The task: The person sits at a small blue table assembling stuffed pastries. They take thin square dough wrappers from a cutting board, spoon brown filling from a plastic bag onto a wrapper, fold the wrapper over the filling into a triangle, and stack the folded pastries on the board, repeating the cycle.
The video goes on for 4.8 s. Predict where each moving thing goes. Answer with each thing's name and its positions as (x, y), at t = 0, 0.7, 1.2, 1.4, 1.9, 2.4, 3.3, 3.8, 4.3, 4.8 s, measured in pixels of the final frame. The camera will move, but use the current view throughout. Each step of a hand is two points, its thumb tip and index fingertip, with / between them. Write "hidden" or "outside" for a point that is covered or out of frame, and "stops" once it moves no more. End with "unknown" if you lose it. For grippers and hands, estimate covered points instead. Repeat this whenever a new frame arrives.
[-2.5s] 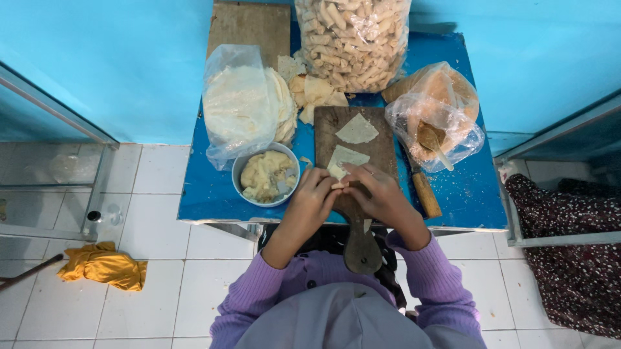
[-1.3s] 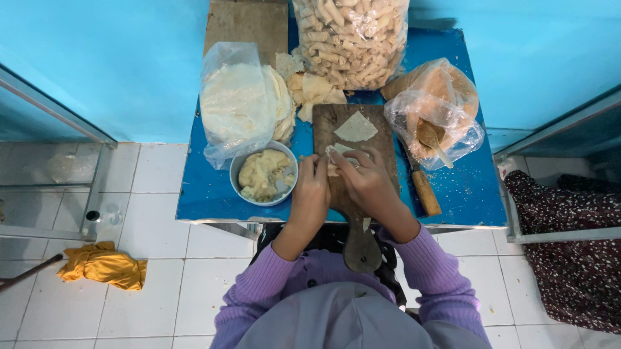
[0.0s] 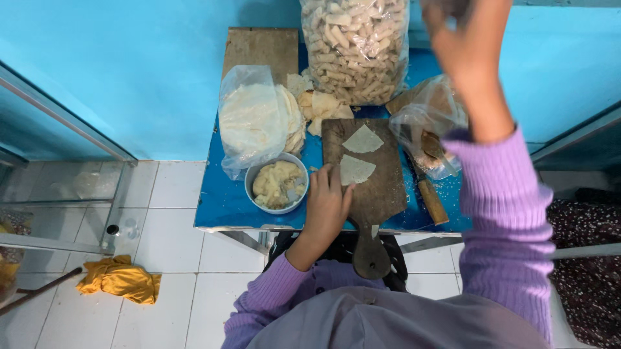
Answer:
thin dough wrapper: (356, 170) (358, 170) (371, 196) (361, 196) (353, 197) (358, 198) (360, 198) (357, 191) stops
clear plastic spoon: (440, 155) (442, 156) (446, 155) (448, 156) (386, 196) (384, 199) (433, 160) stops
left hand: (353, 187)/(340, 167) (344, 172)/(340, 169) (358, 190)/(357, 175) (348, 199)/(344, 177) (342, 202)/(338, 178) (343, 199)/(339, 178) (350, 204)/(353, 193) (351, 208)/(355, 198) (352, 216)/(353, 205) (352, 205)/(353, 200)

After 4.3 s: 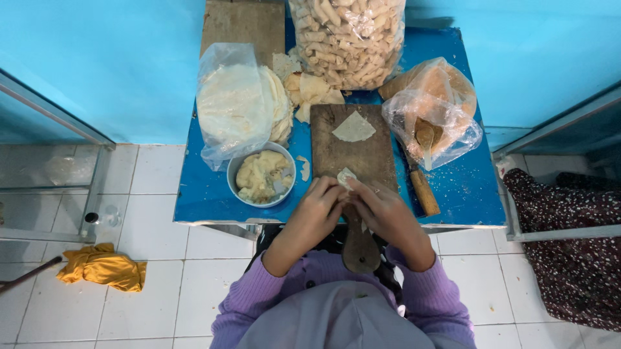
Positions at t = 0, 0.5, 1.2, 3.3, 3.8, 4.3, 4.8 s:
thin dough wrapper: (354, 128) (354, 128) (354, 128) (365, 121) (359, 117) (359, 118) (363, 127)
left hand: (341, 204)/(343, 193) (341, 192)/(343, 188) (338, 189)/(341, 183) (364, 124)/(360, 108) (357, 116)/(346, 102) (352, 110)/(348, 99) (366, 119)/(364, 112)
right hand: (354, 204)/(350, 178) (355, 192)/(356, 166) (354, 186)/(354, 156) unknown

